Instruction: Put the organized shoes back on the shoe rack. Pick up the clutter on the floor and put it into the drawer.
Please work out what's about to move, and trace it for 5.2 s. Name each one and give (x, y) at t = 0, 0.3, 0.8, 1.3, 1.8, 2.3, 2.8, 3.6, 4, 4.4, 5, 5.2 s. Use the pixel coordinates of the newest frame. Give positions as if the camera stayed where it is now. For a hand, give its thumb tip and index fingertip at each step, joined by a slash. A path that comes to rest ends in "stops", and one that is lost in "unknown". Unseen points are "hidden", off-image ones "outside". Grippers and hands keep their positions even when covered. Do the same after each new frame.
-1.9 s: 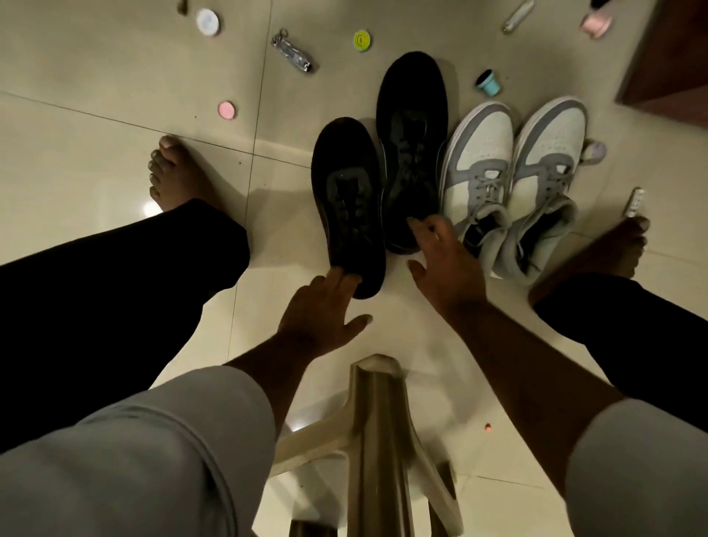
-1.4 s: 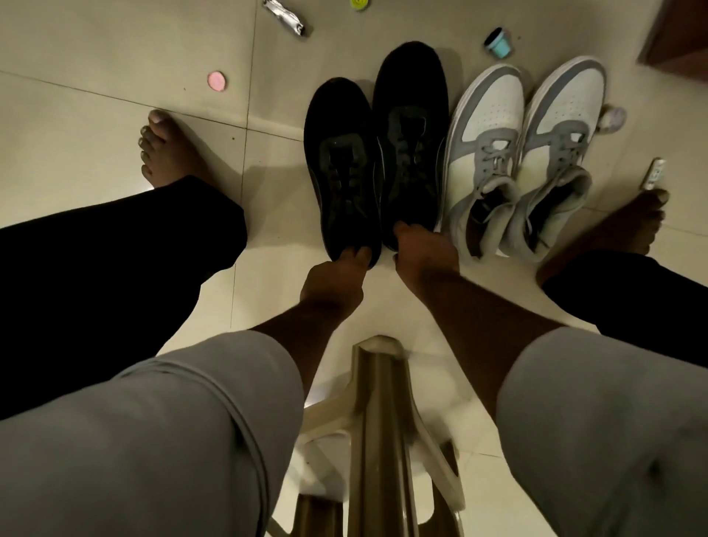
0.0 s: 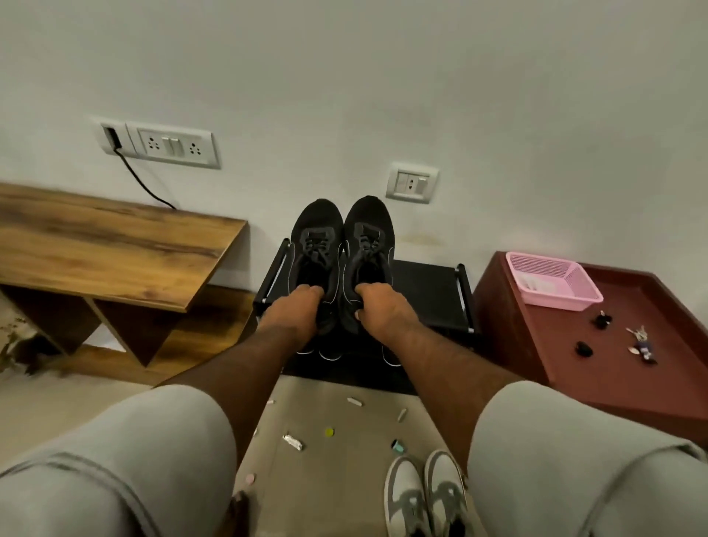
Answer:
black sneaker (left shoe): (315, 260) (306, 271) (308, 269) (301, 279) stops
black sneaker (right shoe): (368, 257) (349, 269) (347, 273) (341, 283) stops
white and grey sneaker (left shoe): (406, 500) (406, 500) (406, 500) (406, 500) (405, 523) (416, 501) (406, 381) (398, 280) (397, 286) stops
white and grey sneaker (right shoe): (447, 495) (447, 495) (447, 495) (447, 495) (448, 515) (466, 512) (479, 392) (439, 283) (434, 289) stops
left hand: (319, 318)/(324, 299) (305, 304)/(309, 291) (312, 310)/(317, 275) (426, 534)/(429, 520) outside outside (413, 499)/(428, 485) (402, 311)/(403, 309) (401, 306)/(408, 292) (340, 371)/(343, 347) (229, 488)/(232, 469) (247, 486)/(254, 473)
right hand: (357, 309)/(355, 300) (340, 302)/(336, 295) (346, 309)/(342, 280) (466, 528)/(460, 509) outside outside (485, 503)/(477, 490) (439, 317)/(436, 311) (438, 320)/(437, 308) (406, 388)/(400, 345) (277, 482)/(274, 457) (289, 468)/(286, 450)

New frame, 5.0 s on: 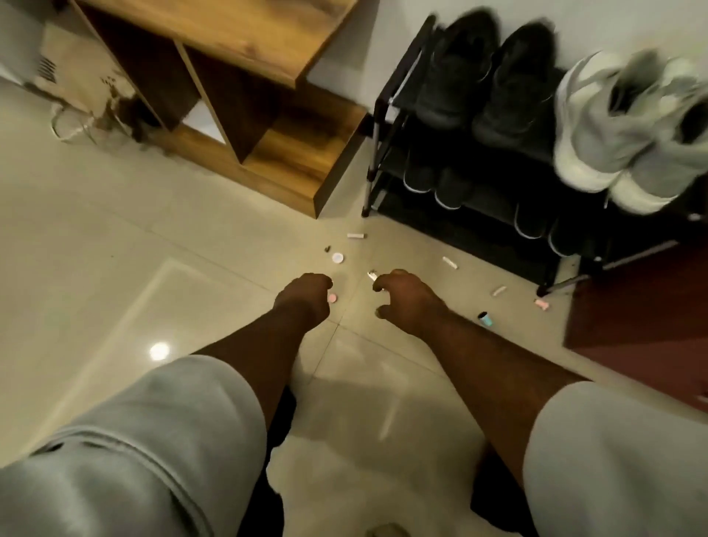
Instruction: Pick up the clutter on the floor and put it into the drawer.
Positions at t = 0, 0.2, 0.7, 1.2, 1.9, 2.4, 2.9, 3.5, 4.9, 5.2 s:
metal nail clipper: (374, 277) (374, 277) (375, 276) (574, 291) outside stops
white battery: (355, 235) (355, 235) (355, 235) (355, 235) (355, 235) (355, 235) (355, 235) (362, 249) outside outside
left hand: (324, 300)/(327, 283) (335, 302)/(341, 293) (343, 291)/(344, 286) (520, 273)/(521, 267) outside outside (330, 249)/(332, 247) (323, 246)/(322, 247) outside (677, 274)/(665, 280)
right hand: (377, 312)/(375, 287) (379, 300)/(378, 283) (381, 281)/(380, 276) (579, 299)/(571, 292) outside outside (396, 249)/(391, 248) (365, 246)/(366, 246) outside outside

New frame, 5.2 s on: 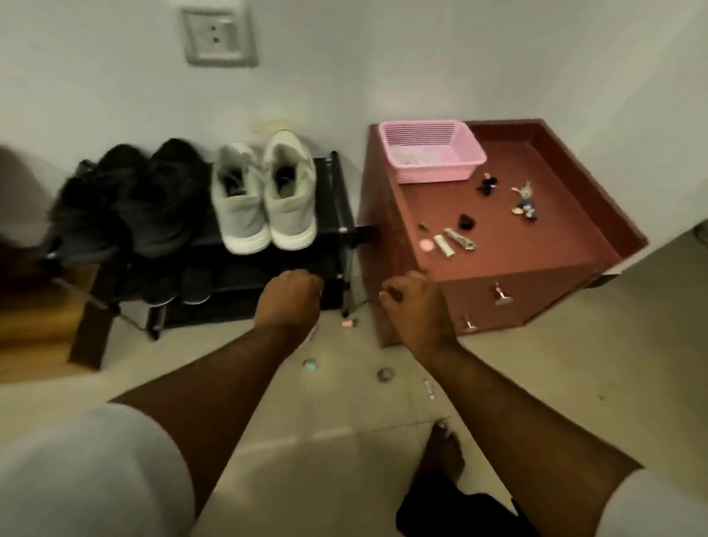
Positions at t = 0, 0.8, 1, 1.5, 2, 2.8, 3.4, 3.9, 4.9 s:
round white cap: hidden (154, 389) (161, 390) (334, 342) (455, 209) (440, 215) stops
yellow-green cap: hidden (237, 368) (240, 376) (379, 361) (508, 242) (497, 243) stops
small tape roll: (385, 374) (385, 374) (385, 374) (385, 374) (385, 374) (385, 374) (437, 339) (512, 288) (497, 215)
white battery: (429, 389) (429, 389) (429, 389) (429, 389) (429, 389) (429, 389) (431, 399) (542, 300) (519, 228)
left hand: (313, 291)/(316, 296) (159, 396)/(149, 378) (158, 391)/(157, 386) (334, 349)/(339, 331) (461, 207)/(465, 193) (391, 395)/(393, 386) (390, 382)/(399, 373) (522, 287)/(519, 281) (344, 327)/(346, 321)
right hand: (385, 297)/(386, 300) (237, 372)/(228, 360) (242, 374)/(239, 374) (378, 369)/(369, 356) (509, 242)/(505, 230) (436, 403)/(435, 394) (433, 397)/(428, 387) (536, 308)/(530, 292) (393, 350)/(388, 351)

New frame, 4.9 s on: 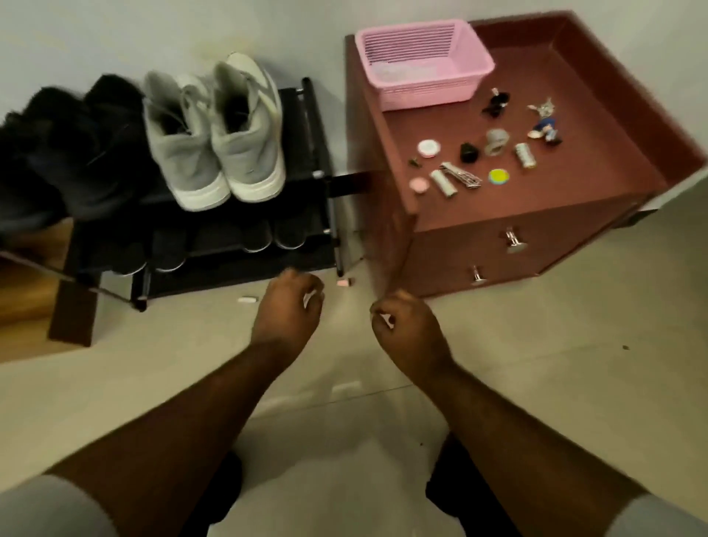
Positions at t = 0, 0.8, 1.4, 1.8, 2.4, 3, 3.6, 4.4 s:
white battery: (309, 297) (313, 293) (435, 183) (482, 116) (455, 122) stops
peach-pink toy stamp: (344, 282) (350, 291) (458, 242) (541, 171) stops
white battery: (248, 299) (248, 299) (248, 299) (248, 299) (248, 299) (248, 299) (268, 323) (488, 214)
teal toy stamp: (309, 328) (309, 328) (309, 328) (309, 328) (309, 328) (309, 328) (323, 349) (553, 248)
left hand: (317, 292)/(321, 286) (308, 293)/(306, 290) (442, 196)/(452, 167) (480, 122)/(486, 112) (453, 127)/(455, 79) (238, 333)/(242, 322) (268, 323)/(267, 316) (499, 220)/(496, 210)
right hand: (377, 316)/(372, 317) (353, 288)/(353, 284) (450, 249)/(451, 240) (538, 169)/(539, 167) (501, 212)/(506, 203) (307, 322)/(305, 313) (324, 344)/(319, 345) (547, 256)/(539, 235)

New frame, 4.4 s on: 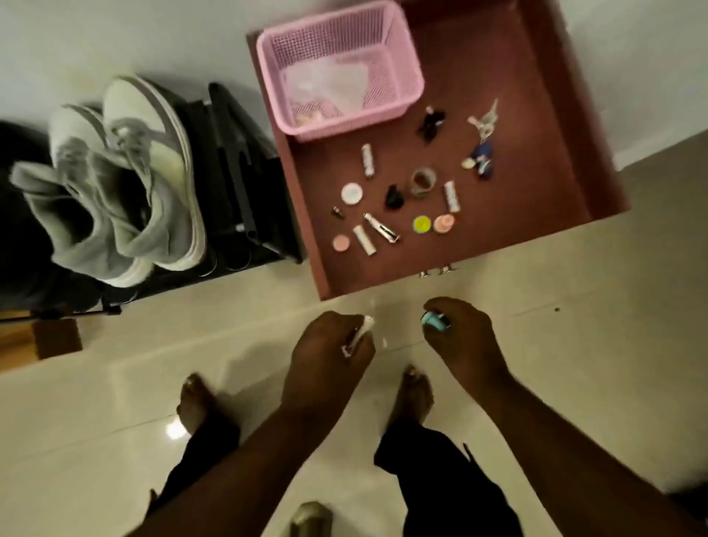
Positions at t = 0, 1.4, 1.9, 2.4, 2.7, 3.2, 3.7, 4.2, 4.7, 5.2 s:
yellow-green cap: (421, 225) (421, 225) (421, 225) (421, 225) (421, 225) (427, 245) (440, 289) (450, 322) stops
white battery: (451, 197) (451, 197) (451, 197) (451, 197) (451, 197) (451, 197) (451, 197) (451, 197) (488, 269) (430, 313)
peach-pink toy stamp: (444, 224) (444, 224) (444, 224) (444, 224) (444, 224) (448, 244) (499, 303) stops
white battery: (358, 335) (442, 168) stops
teal toy stamp: (435, 321) (483, 186) (483, 186) (483, 186) (483, 186) (483, 186) (483, 186) (483, 186) (503, 257) (476, 304)
red-brown cabinet drawer: (437, 270) hidden (449, 268) (457, 313) stops
left hand: (368, 339)/(368, 326) (395, 300)/(399, 278) (391, 322)/(402, 274) (414, 394)/(406, 362) (431, 304)/(423, 283) (422, 250)/(411, 247) (456, 314)/(456, 308) (468, 234)/(459, 244) (496, 269)/(479, 273) (428, 315)/(423, 301)
right hand: (428, 329)/(426, 307) (442, 295)/(429, 270) (456, 288)/(447, 280) (477, 377)/(472, 374) (471, 323)/(467, 321) (449, 242)/(452, 243) (499, 297)/(495, 297) (504, 229)/(509, 223) (506, 263)/(500, 248) (479, 302)/(467, 296)

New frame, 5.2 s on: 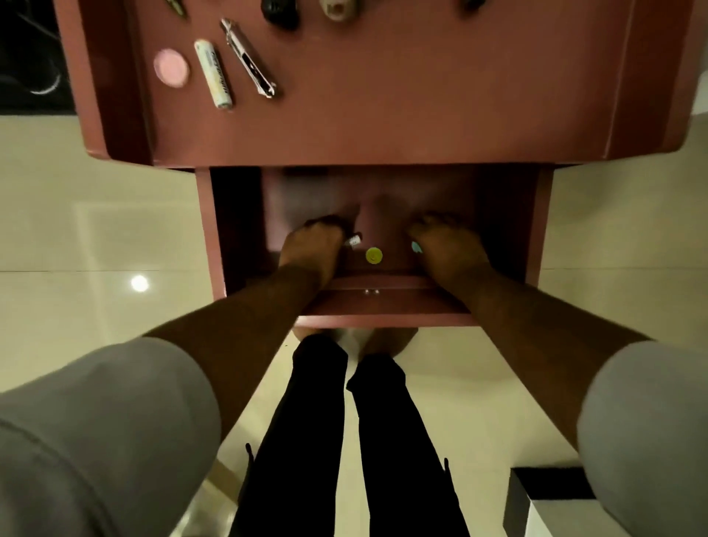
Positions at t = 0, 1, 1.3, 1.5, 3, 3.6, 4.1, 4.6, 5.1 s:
metal nail clipper: (249, 59) (323, 224) (348, 241) (343, 241) (352, 243) stops
small brass metal piece: (177, 8) (177, 8) hidden hidden hidden hidden (288, 203) (349, 199) (407, 195)
white battery: (214, 74) (285, 253) (309, 250) (306, 246) (303, 251) (303, 251) (303, 251) (303, 251) hidden
round white cap: outside outside hidden hidden (339, 218) stops
white battery: (352, 240) (353, 262) stops
small black rounded object: (280, 12) (280, 12) (280, 12) (280, 12) (280, 12) (279, 6) (348, 167) (431, 210) (448, 183)
left hand: (346, 241)/(350, 221) (281, 254)/(275, 258) (284, 244)/(293, 240) (293, 249)/(291, 244) (289, 227)/(294, 224) outside (311, 184)/(311, 166) (385, 212)/(392, 201) (370, 50)/outside
right hand: (420, 243)/(410, 231) (338, 232)/(342, 222) (370, 246)/(368, 240) (361, 236)/(360, 232) (350, 225)/(344, 214) (294, 10)/outside (336, 180)/(339, 146) (427, 212)/(429, 191) (448, 59)/(440, 39)

